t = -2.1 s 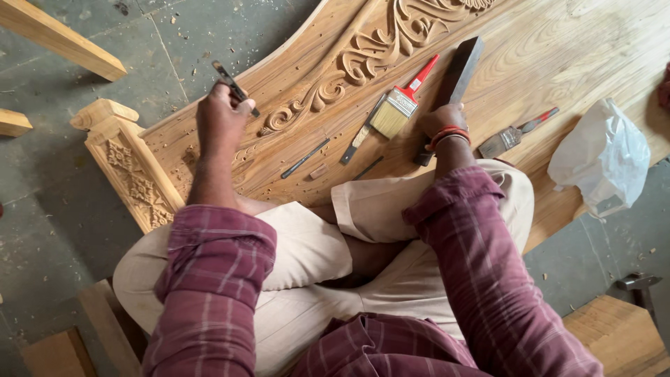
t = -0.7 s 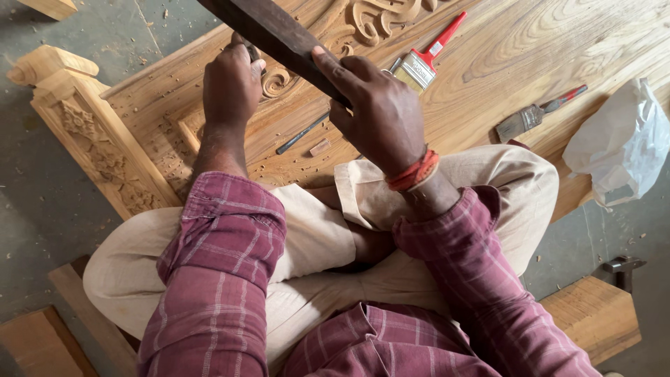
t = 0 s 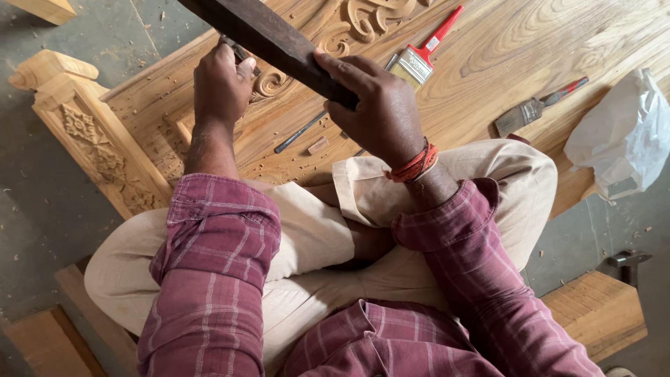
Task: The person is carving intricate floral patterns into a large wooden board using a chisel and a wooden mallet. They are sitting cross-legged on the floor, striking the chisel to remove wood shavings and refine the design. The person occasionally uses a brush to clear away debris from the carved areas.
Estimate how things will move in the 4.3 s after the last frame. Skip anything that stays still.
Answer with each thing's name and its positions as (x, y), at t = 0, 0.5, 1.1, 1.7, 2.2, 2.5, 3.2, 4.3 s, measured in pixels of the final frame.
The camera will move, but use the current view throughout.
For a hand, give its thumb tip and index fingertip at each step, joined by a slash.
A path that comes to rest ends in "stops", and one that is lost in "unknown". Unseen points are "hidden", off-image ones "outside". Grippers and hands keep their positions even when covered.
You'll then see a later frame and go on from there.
dark wooden mallet bar: (274, 42) (264, 43) (301, 39) (507, 18) outside outside (406, 11) (161, 110)
wide dark metal chisel: (240, 54) (230, 49) (219, 43) (324, 123) (322, 136) (340, 135) stops
thin metal chisel: (378, 141) (378, 141) (378, 141) (378, 141) (378, 141) (348, 101) (227, 98) (231, 102)
left hand: (252, 62)/(246, 61) (256, 62)/(252, 54) (230, 49)/(231, 49) (330, 138)/(328, 133) (365, 139)/(363, 140) (349, 92)/(345, 87) (226, 98)/(220, 97) (240, 80)/(234, 90)
right hand: (331, 105)/(317, 54) (323, 106)/(306, 59) (335, 100)/(338, 41) (502, 7)/outside (493, 4)/outside (487, 9)/outside (396, 35)/outside (191, 84)/(184, 86)

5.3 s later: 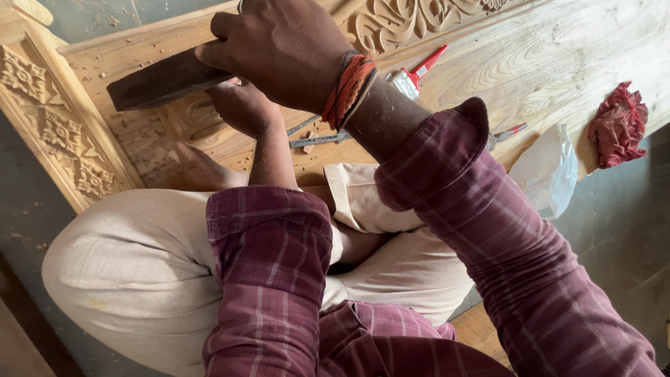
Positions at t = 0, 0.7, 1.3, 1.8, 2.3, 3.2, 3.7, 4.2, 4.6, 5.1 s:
dark wooden mallet bar: (178, 79) hidden hidden hidden hidden (462, 81) (455, 90) stops
red-handled paintbrush with pale bristles: (406, 82) (406, 82) (406, 82) (406, 82) (406, 82) (406, 82) (393, 88) (322, 63) (284, 36) (236, 56)
thin metal chisel: hidden (251, 53) (252, 46) (260, 46) (275, 43) (367, 157) stops
left hand: (241, 67)/(234, 80) (234, 44)/(221, 46) (244, 38)/(238, 34) (250, 37)/(242, 28) (270, 26)/(264, 24) (371, 155)/(363, 146) outside outside outside outside

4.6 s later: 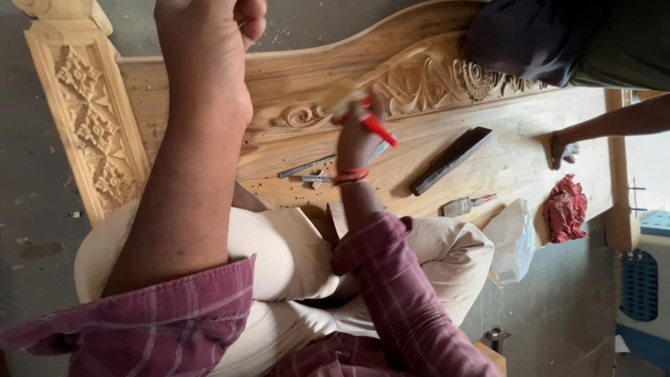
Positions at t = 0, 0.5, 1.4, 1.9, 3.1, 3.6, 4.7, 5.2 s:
red-handled paintbrush with pale bristles: (361, 112) (315, 117) (359, 119) (414, 136) (367, 150) (433, 169) (420, 178) (420, 178)
small brown sandpaper piece: (317, 181) (317, 181) (317, 181) (317, 181) (317, 181) (317, 181) (317, 181) (339, 176)
left hand: outside outside outside outside outside (348, 179)/(347, 169) (350, 147)/(342, 131) (325, 130)/(311, 102)
right hand: (354, 103)/(367, 91) (314, 104)/(313, 98) (352, 101)/(348, 99) (403, 125)/(409, 119) (357, 141)/(348, 137) (422, 157)/(429, 164) (367, 176)/(361, 174) (350, 175)/(347, 173)

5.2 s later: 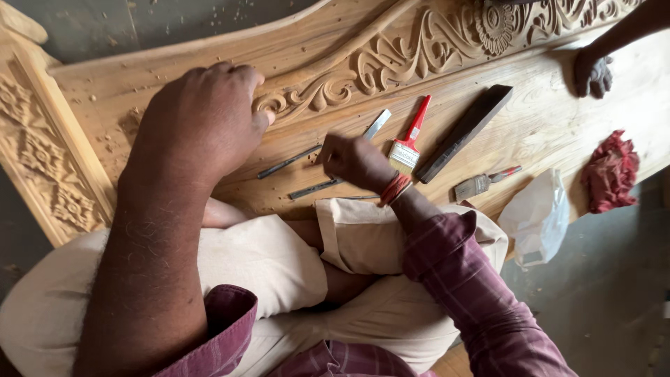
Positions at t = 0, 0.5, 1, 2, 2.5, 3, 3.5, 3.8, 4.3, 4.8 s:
dark wooden mallet bar: (464, 133) (464, 133) (464, 133) (464, 133) (464, 133) (464, 133) (464, 133) (464, 133) (464, 133) (469, 120)
slender dark metal chisel: (289, 161) (289, 161) (289, 161) (289, 161) (289, 161) (289, 161) (289, 161) (289, 161) (289, 161) (297, 149)
small brown sandpaper piece: (317, 160) hidden hidden hidden hidden hidden hidden hidden (370, 172) (370, 172)
left hand: (268, 119)/(249, 86) (248, 119)/(238, 100) (259, 110)/(240, 94) (266, 108)/(242, 95) (269, 114)/(243, 99) (262, 111)/(240, 96) (257, 106)/(248, 82) (273, 121)/(254, 104) (280, 145)/(273, 142) (286, 164)/(275, 155)
right hand: (323, 161)/(320, 160) (286, 106)/(288, 99) (292, 94)/(292, 99) (295, 101)/(301, 101) (290, 104)/(299, 101) (277, 111)/(283, 91) (301, 106)/(300, 103) (341, 100)/(334, 102) (418, 127)/(419, 119) (429, 134)/(450, 134)

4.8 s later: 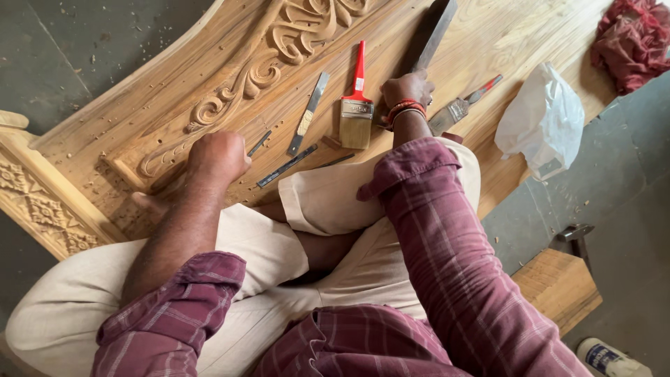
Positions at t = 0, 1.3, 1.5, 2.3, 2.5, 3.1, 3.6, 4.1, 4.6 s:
dark wooden mallet bar: (426, 52) (344, 55) (318, 60) (215, 65) (207, 75) (199, 75) (197, 70) (199, 61) (186, 64)
slender dark metal chisel: (255, 147) (180, 92) (182, 93) (192, 90) (196, 98) (198, 97) (199, 95) (182, 85) (194, 90)
left hand: (247, 163)/(236, 159) (194, 99)/(194, 94) (192, 103)/(199, 100) (205, 102)/(205, 103) (200, 104)/(205, 103) (202, 97)/(202, 95) (204, 94)/(201, 92) (199, 99)/(197, 97) (201, 89)/(202, 88)
right hand: (391, 85)/(416, 75) (317, 63)/(340, 40) (293, 78)/(315, 48) (280, 105)/(264, 62) (282, 91)/(250, 62) (285, 92)/(247, 66) (279, 91)/(246, 61) (281, 89)/(255, 56) (277, 86)/(245, 61)

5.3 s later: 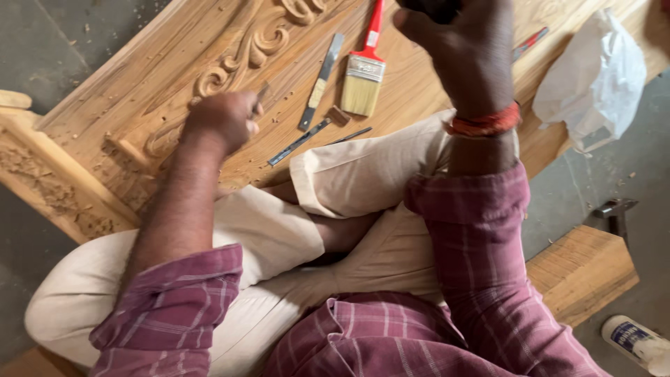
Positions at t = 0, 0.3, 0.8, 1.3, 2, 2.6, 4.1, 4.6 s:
dark wooden mallet bar: (431, 8) outside outside (440, 1) (354, 65) (331, 68) (313, 70) (305, 62)
thin metal chisel: (352, 135) (352, 135) (365, 140) (251, 80) (248, 75) (256, 81) (261, 76) (258, 69)
slender dark metal chisel: (256, 99) (271, 122) (274, 136) stops
left hand: (252, 121)/(252, 115) (266, 131)/(257, 120) (350, 124)/(346, 130) (243, 62)/(247, 57) (231, 80)/(249, 75) (236, 83)/(247, 79) (229, 82)/(243, 82) (235, 74)/(251, 70)
right hand: (401, 19)/(419, 20) (452, 9)/outside outside (443, 19)/(431, 36) (333, 105)/(351, 95) (308, 133)/(334, 97) (297, 136)/(331, 84) (305, 127)/(332, 71)

